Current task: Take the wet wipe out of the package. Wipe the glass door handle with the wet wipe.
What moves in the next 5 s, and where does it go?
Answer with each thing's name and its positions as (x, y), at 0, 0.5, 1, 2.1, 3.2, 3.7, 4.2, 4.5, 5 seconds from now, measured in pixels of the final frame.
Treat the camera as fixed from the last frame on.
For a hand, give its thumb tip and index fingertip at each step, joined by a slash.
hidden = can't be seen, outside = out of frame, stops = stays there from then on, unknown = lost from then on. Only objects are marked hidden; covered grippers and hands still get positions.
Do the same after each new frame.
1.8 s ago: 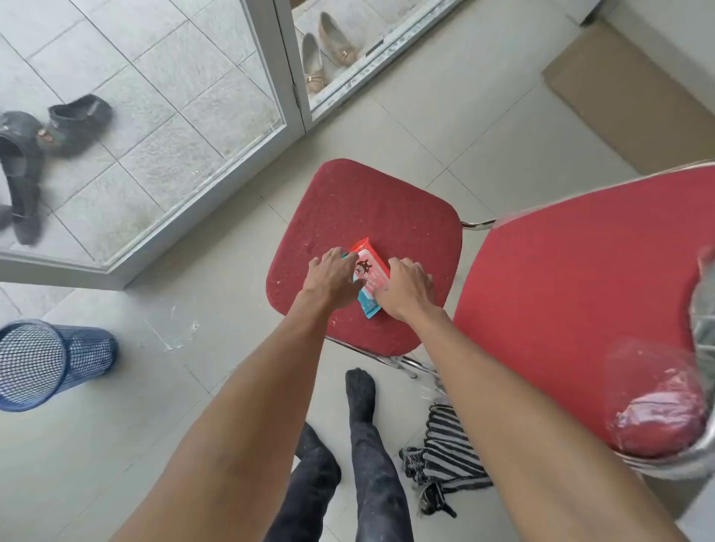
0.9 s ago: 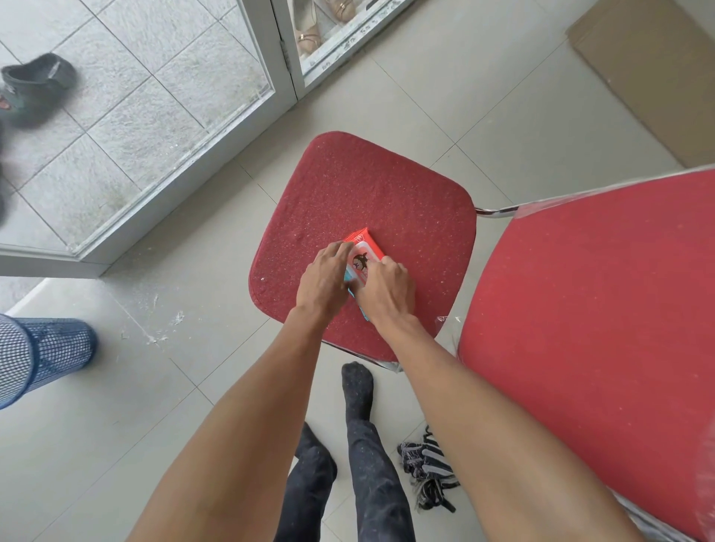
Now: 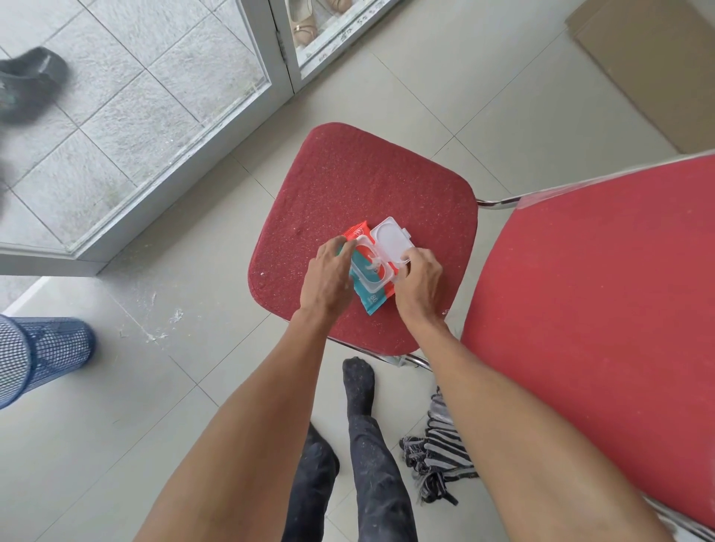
red and teal wet wipe package with flip lid: (368, 266) (366, 264) (364, 263) (367, 264) (355, 287) (355, 287) (355, 287) (355, 287) hidden
white wet wipe: hidden hidden hidden hidden (375, 249) (328, 259) (209, 229) (27, 195) hidden
left hand: (349, 273)/(354, 236) (372, 272)/(362, 256) (352, 257)/(354, 258) (372, 276)/(362, 253) (357, 260)/(363, 257) (331, 272)/(320, 274) (209, 260)/(210, 257) (21, 249)/(36, 245) unknown
right hand: (406, 267)/(404, 258) (375, 264)/(382, 258) (372, 257)/(376, 265) (401, 254)/(400, 257) (366, 253)/(373, 237) (329, 262)/(331, 248) (222, 241)/(222, 223) (54, 217)/(55, 187) unknown

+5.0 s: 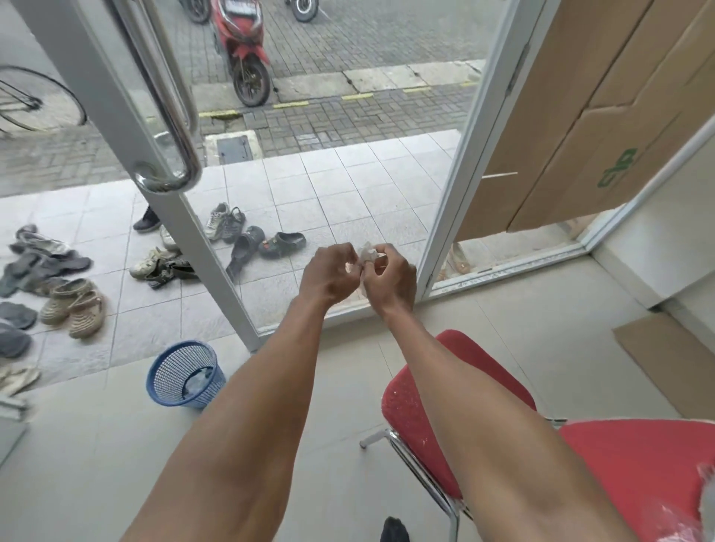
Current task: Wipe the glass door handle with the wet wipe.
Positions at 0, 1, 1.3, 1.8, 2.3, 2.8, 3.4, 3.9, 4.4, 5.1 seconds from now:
white wet wipe: (364, 258) (146, 57) outside outside outside outside outside outside outside outside
left hand: (362, 259)/(356, 266) (132, 50)/(137, 65) outside outside outside outside outside outside outside outside
right hand: (368, 254)/(369, 253) (139, 30)/(145, 18) outside outside outside outside outside outside outside outside

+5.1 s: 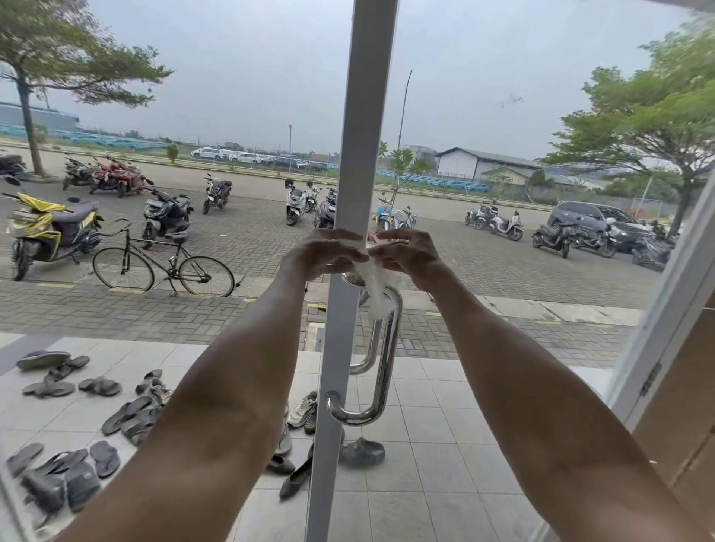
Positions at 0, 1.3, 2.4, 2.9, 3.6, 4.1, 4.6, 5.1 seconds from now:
white wet wipe: (374, 279) (342, 275) (340, 271) (343, 272) (344, 272) hidden hidden hidden
left hand: (364, 262)/(363, 241) (337, 269)/(331, 253) (328, 266)/(319, 270) (338, 253)/(327, 250) (341, 254)/(333, 255) (326, 259)/(332, 260) (336, 260)/(332, 257) (342, 260)/(340, 256)
right hand: (371, 253)/(377, 238) (358, 256)/(366, 248) (340, 267)/(347, 265) (346, 278)/(357, 265) (348, 266)/(354, 272) (343, 258)/(338, 264) (357, 279)/(361, 278) (354, 275)/(359, 279)

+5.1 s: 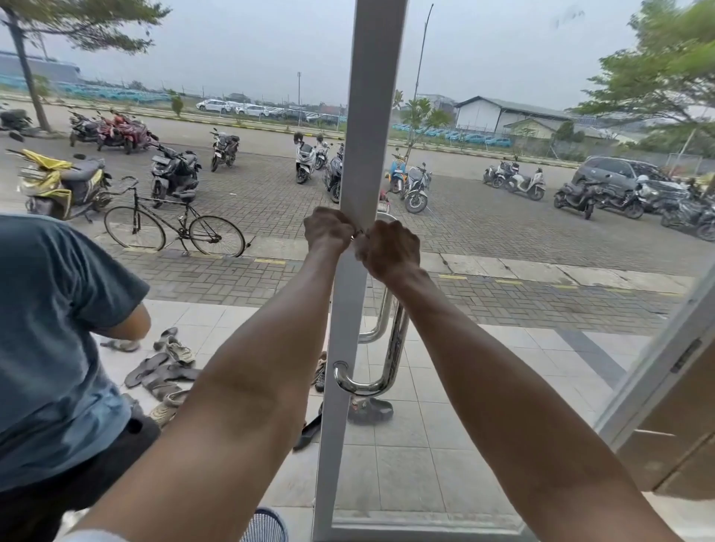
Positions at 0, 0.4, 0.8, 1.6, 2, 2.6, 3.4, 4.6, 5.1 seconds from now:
white wet wipe: hidden (364, 247) (374, 250) (397, 258) (395, 258) (411, 266) (405, 303) (405, 302) (395, 348)
left hand: (351, 224)/(348, 219) (352, 234)/(359, 243) (358, 253)/(365, 246) (369, 255)/(368, 244) (369, 252)/(366, 241) (370, 254)/(369, 243) (368, 254)/(370, 245) (353, 261)/(367, 239) (353, 261)/(363, 229)
right hand: (363, 242)/(369, 247) (364, 257)/(376, 246) (373, 256)/(378, 252) (397, 267)/(402, 260) (399, 258)/(397, 263) (407, 267)/(406, 272) (399, 299)/(400, 306) (395, 299)/(406, 300) (387, 343)/(389, 348)

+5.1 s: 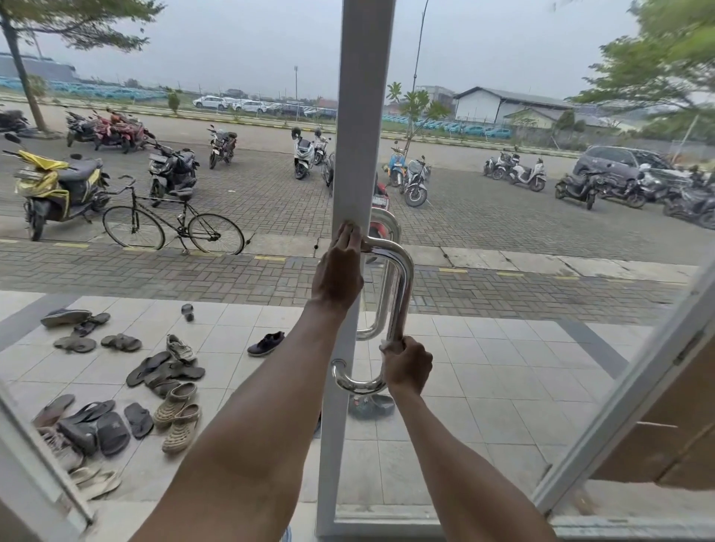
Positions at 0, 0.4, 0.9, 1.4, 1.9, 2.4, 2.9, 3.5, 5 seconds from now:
white wet wipe: (392, 346) (395, 329) (389, 358) (387, 361) (387, 361) (365, 391) (362, 386) (369, 389) (370, 384)
left hand: (347, 259)/(357, 226) (344, 277)/(349, 229) (344, 325)/(352, 275) (354, 360)/(369, 321) (353, 365)/(363, 329) (341, 383)/(355, 347) (336, 384)/(357, 348) (362, 399)/(357, 411) (372, 378)/(364, 391)
right hand: (384, 341)/(386, 346) (388, 324)/(392, 326) (383, 353)/(386, 357) (380, 358)/(386, 360) (380, 357)/(384, 357) (366, 376)/(375, 383) (364, 373)/(374, 385) (364, 376)/(381, 393) (379, 351)/(391, 344)

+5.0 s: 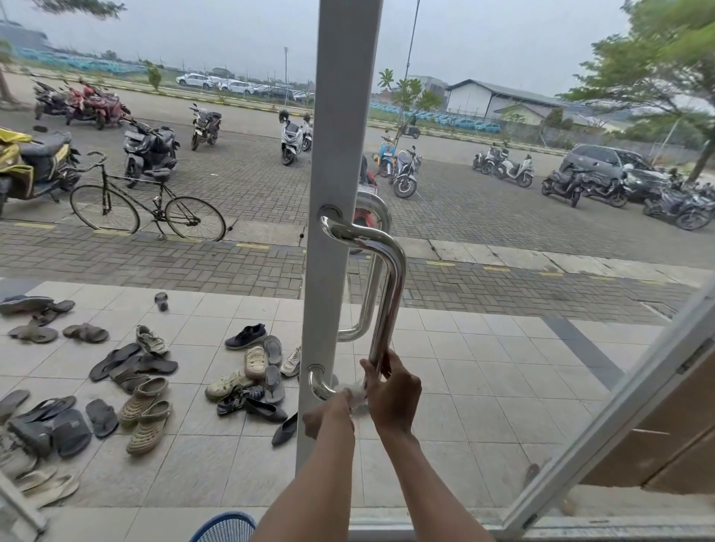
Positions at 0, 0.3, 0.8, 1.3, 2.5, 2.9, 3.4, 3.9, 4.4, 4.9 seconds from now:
white wet wipe: (350, 394) (336, 390) (317, 376) (325, 388) (327, 384) (325, 379) (320, 383) (328, 380) (335, 382) (336, 383)
left hand: (352, 389)/(343, 402) (347, 390)/(330, 405) (328, 385)/(324, 384) (318, 391)/(328, 369) (312, 400)/(335, 383) (311, 395)/(323, 390) (313, 390)/(326, 380) (313, 395)/(322, 394) (326, 405)/(337, 406) (320, 391)/(326, 391)

